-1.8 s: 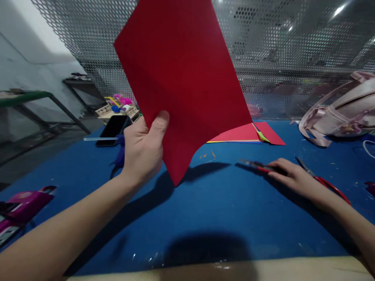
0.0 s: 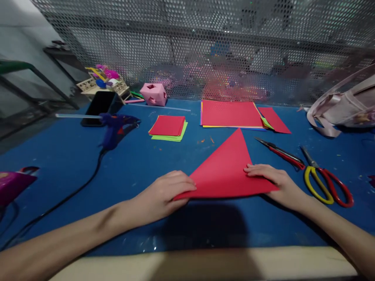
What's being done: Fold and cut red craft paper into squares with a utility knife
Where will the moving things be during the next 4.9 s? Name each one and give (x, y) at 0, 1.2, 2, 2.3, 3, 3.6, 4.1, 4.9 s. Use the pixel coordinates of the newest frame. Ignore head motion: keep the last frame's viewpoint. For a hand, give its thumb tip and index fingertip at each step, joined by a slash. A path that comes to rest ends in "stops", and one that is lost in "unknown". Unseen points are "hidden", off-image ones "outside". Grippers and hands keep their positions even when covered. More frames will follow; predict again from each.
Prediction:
red paper sheet folded into a triangle: (226, 172) (224, 156) stops
left hand: (189, 194)/(199, 193) (192, 169)/(187, 168) (192, 167)/(181, 169) (191, 167)/(180, 169) (190, 169)/(195, 156) (189, 169)/(193, 147) (191, 174)/(212, 172) (188, 179)/(206, 177)
right hand: (255, 183)/(245, 176) (250, 167)/(255, 173) (250, 168)/(251, 169) (250, 168)/(251, 169) (250, 169)/(250, 168) (249, 169)/(249, 166) (251, 169)/(233, 160) (255, 175)/(232, 173)

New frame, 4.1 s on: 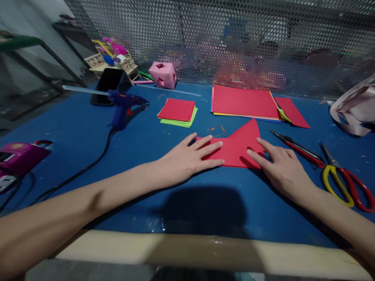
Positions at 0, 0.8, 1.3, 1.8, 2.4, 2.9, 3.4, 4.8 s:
red and black utility knife: (300, 149) (300, 149) (300, 149) (300, 149) (300, 149) (300, 149) (300, 149) (288, 167)
left hand: (200, 162)/(222, 162) (197, 166)/(215, 166) (175, 165)/(182, 170) (223, 200)/(233, 180) (215, 190)/(209, 172) (225, 196)/(226, 174) (211, 200)/(210, 174) (214, 147)/(218, 136)
right hand: (264, 162)/(246, 152) (267, 170)/(243, 165) (296, 177)/(271, 169) (220, 189)/(216, 167) (241, 190)/(247, 169) (233, 188)/(230, 164) (257, 208)/(263, 174) (298, 174)/(287, 166)

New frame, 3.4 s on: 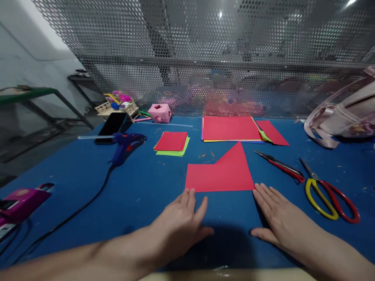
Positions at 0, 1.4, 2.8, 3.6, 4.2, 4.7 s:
red paper sheet folded into a triangle: (226, 173) (229, 171) (236, 173) stops
red and black utility knife: (281, 166) (272, 184) (277, 194) (277, 195) stops
left hand: (205, 229)/(202, 199) (203, 172)/(207, 161) (217, 190)/(228, 186) stops
right hand: (250, 231)/(252, 194) (282, 190)/(272, 183) (293, 207)/(278, 193) (292, 208)/(276, 194) (292, 209)/(276, 196) (291, 211)/(275, 198)

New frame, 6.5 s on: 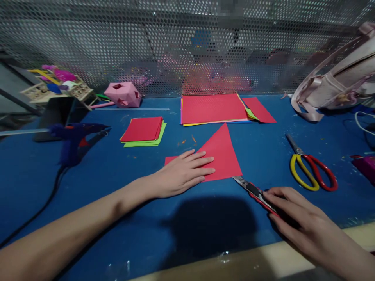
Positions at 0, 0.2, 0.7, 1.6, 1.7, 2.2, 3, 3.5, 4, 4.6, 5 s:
red and black utility knife: (259, 195) (258, 195) (255, 195) (251, 196) (251, 196) (247, 196) (243, 195) (241, 195) (239, 195) (237, 197) (234, 197)
right hand: (273, 213)/(260, 196) (273, 213)/(259, 197) (270, 214)/(255, 198) (267, 214)/(251, 198) (267, 213)/(251, 199) (264, 214)/(248, 198) (259, 213)/(244, 196) (256, 211)/(242, 195) (253, 210)/(239, 196) (252, 215)/(238, 199) (248, 215)/(234, 199)

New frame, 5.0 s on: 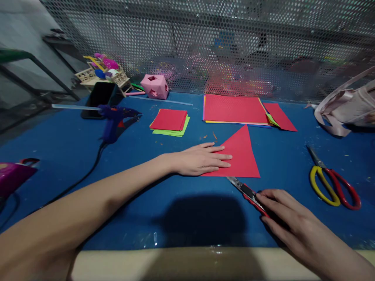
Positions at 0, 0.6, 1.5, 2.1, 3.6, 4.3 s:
red and black utility knife: (252, 196) (248, 194) (243, 195) (238, 194) (230, 194) (223, 193)
left hand: (217, 171)/(230, 168) (217, 171)/(231, 168) (218, 171)/(230, 168) (217, 170)/(230, 168) (212, 164)/(225, 163) (213, 164)/(225, 163)
right hand: (266, 215)/(252, 198) (263, 213)/(248, 197) (257, 212)/(243, 197) (255, 215)/(239, 199) (247, 211)/(232, 199) (239, 210)/(225, 198)

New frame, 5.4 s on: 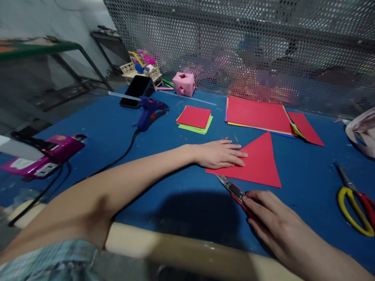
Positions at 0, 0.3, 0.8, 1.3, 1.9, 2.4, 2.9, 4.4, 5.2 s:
red and black utility knife: (239, 195) (236, 194) (233, 193) (231, 194) (246, 185) (296, 154) (309, 166) stops
red rectangular paper strip: hidden hidden hidden hidden hidden hidden (252, 163) (312, 125) (301, 128)
left hand: (233, 166)/(243, 167) (232, 166)/(244, 168) (232, 166)/(244, 167) (233, 166)/(244, 166) (232, 166)/(242, 167) (235, 174)/(245, 156) (236, 152)/(249, 147) (247, 178)/(257, 181) (242, 179)/(254, 184)
right hand: (253, 214)/(238, 199) (249, 214)/(235, 199) (246, 212)/(231, 197) (244, 212)/(229, 196) (266, 206)/(250, 188) (294, 163)/(290, 157) (280, 162)/(275, 153) (316, 110)/(314, 113) (304, 125)/(308, 124)

